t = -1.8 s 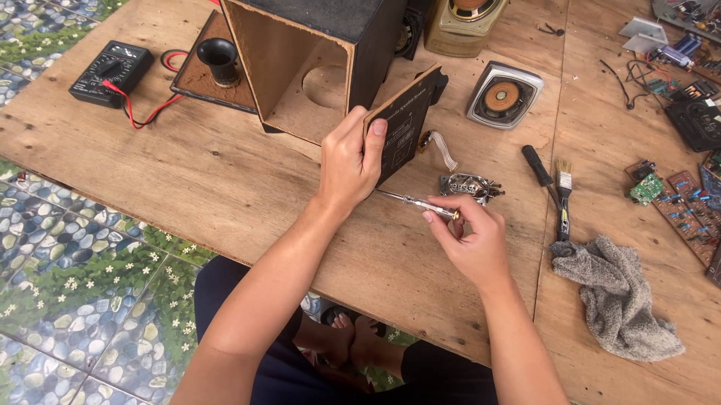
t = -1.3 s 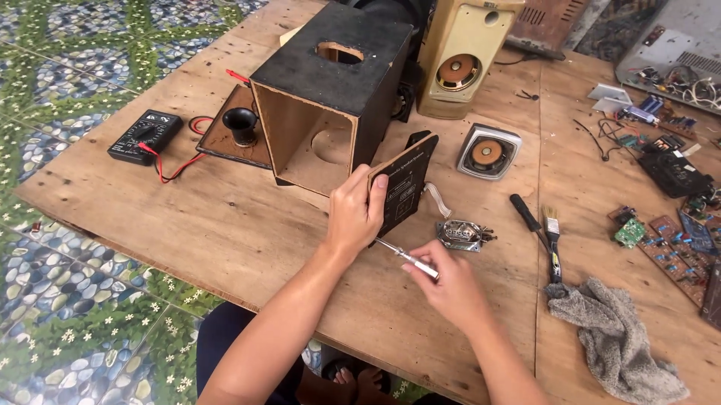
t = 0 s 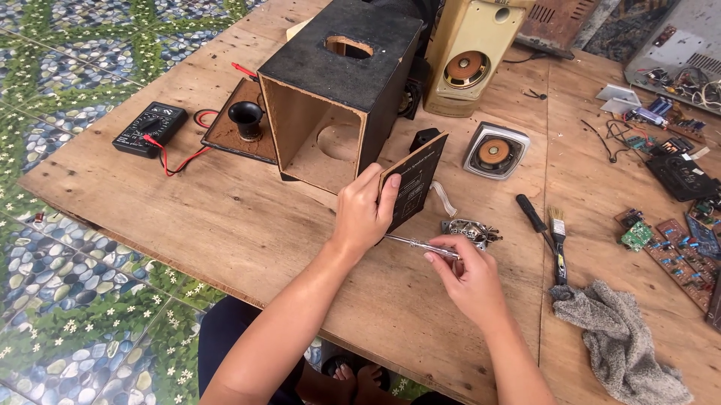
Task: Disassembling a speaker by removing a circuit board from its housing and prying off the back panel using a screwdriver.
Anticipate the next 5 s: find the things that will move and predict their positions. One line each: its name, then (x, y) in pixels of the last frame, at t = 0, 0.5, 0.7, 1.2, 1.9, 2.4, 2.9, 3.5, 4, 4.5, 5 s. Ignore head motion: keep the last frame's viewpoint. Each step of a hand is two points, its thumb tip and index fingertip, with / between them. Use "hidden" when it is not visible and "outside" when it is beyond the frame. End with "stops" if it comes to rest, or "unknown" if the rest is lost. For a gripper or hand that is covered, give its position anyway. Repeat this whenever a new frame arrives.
right hand: (431, 259)/(429, 247) (438, 250)/(431, 238) (439, 256)/(440, 243) (432, 262)/(433, 254) (438, 257)/(442, 245) (431, 261)/(437, 257) (428, 264)/(435, 256) (427, 265)/(436, 260) stops

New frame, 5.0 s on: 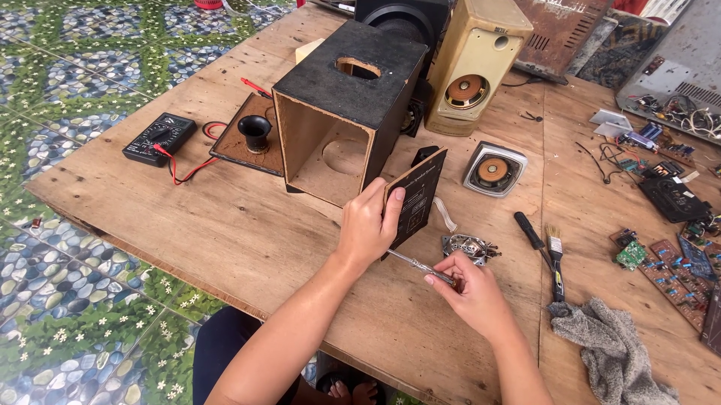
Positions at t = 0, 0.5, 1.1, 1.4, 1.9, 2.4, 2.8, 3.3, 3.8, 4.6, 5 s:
clear-handled screwdriver: (424, 267) (423, 268) (423, 263) (425, 261) (429, 257) (454, 248) (448, 243) (439, 250) (444, 256) (435, 265) (436, 263)
left hand: (397, 190)/(389, 207) (398, 190)/(389, 207) (402, 190)/(393, 210) (403, 190)/(394, 211) (403, 189)/(393, 210) (398, 185)/(387, 205) (403, 187)/(393, 205) (414, 194)/(397, 210) (411, 192)/(393, 212) stops
right hand: (428, 281)/(438, 277) (428, 282)/(437, 277) (437, 270)/(436, 271) (436, 270)/(436, 269) (439, 267)/(441, 259) (469, 255)/(470, 253) (457, 252)/(458, 247) (448, 259)/(451, 265) (454, 265)/(458, 275) (445, 275)/(449, 279) (446, 275)/(451, 277)

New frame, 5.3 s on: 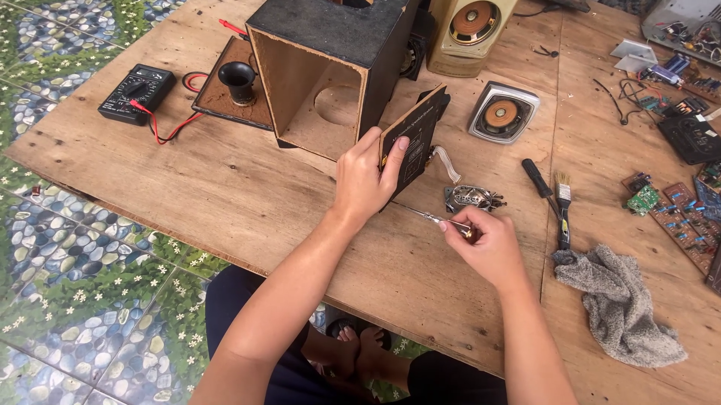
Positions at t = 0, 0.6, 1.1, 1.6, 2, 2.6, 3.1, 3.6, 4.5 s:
black wooden speaker back panel: (412, 139) (412, 140) (413, 140) (412, 139) (413, 139) (413, 137) (411, 142) (408, 153) (411, 141)
right hand: (445, 226)/(449, 229) (446, 225)/(447, 225) (449, 219)/(450, 220) (448, 220)/(450, 221) (447, 219)/(448, 218) (434, 227)/(435, 215) (431, 226)/(436, 229) (432, 223)/(436, 233) (438, 219)/(442, 217)

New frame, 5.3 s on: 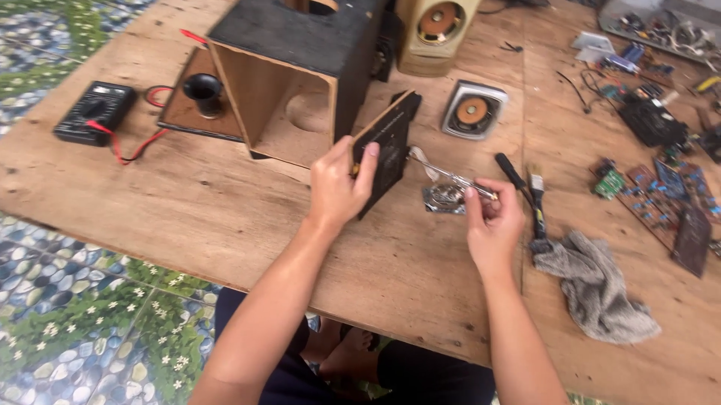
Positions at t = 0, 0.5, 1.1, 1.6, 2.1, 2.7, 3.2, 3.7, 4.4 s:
black wooden speaker back panel: (384, 150) (386, 152) (391, 154) (392, 151) (386, 152) (396, 158) (402, 160) (414, 161) (402, 160)
clear-handled screwdriver: (453, 177) (449, 186) (442, 187) (439, 189) (456, 191) (464, 168) (464, 170) (474, 174) (451, 187)
left hand: (378, 145)/(363, 173) (378, 142)/(368, 172) (384, 146)/(371, 175) (383, 147)/(370, 176) (379, 142)/(369, 173) (387, 153)/(371, 180) (390, 158)/(372, 181) (400, 170)/(385, 186) (389, 159)/(372, 181)
right hand: (475, 192)/(481, 181) (466, 197)/(466, 186) (454, 200)/(458, 185) (451, 199)/(455, 202) (480, 194)/(478, 192) (484, 197)/(492, 190) (477, 197)/(490, 189) (478, 192)/(494, 186) (475, 197)/(469, 213)

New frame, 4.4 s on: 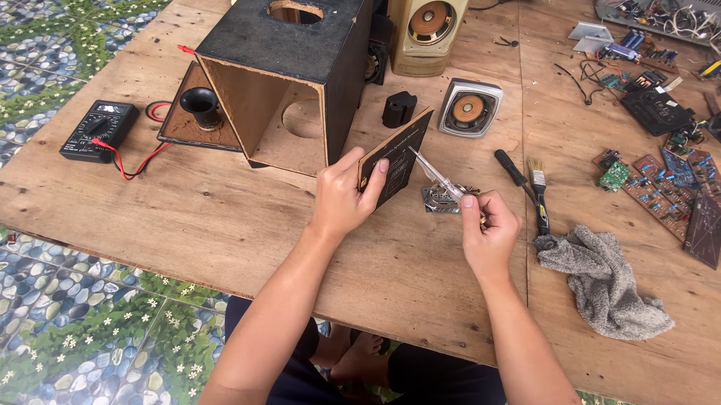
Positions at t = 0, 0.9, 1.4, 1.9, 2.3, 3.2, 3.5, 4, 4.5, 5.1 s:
black wooden speaker back panel: (394, 161) (396, 160) (407, 158) (401, 156) (405, 163) (405, 159) (414, 160) (421, 162) (404, 162) (389, 161)
clear-handled screwdriver: (447, 186) (453, 180) (453, 184) (448, 186) (465, 182) (454, 193) (455, 195) (452, 194) (448, 191) (388, 244)
left hand: (382, 161)/(366, 184) (386, 162)/(369, 185) (398, 174)/(383, 189) (395, 167)/(383, 182) (396, 166)/(379, 186) (398, 171)/(383, 187) (401, 176)/(390, 188) (409, 183)/(397, 190) (398, 169)/(387, 186) (378, 149)/(374, 173)
right hand: (471, 195)/(467, 211) (462, 191)/(471, 193) (463, 194)/(469, 192) (463, 195)/(461, 206) (485, 194)/(481, 204) (477, 205)/(469, 215) (478, 208)/(468, 219) (473, 209)/(466, 214) (477, 207)/(461, 216) (412, 251)/(412, 245)

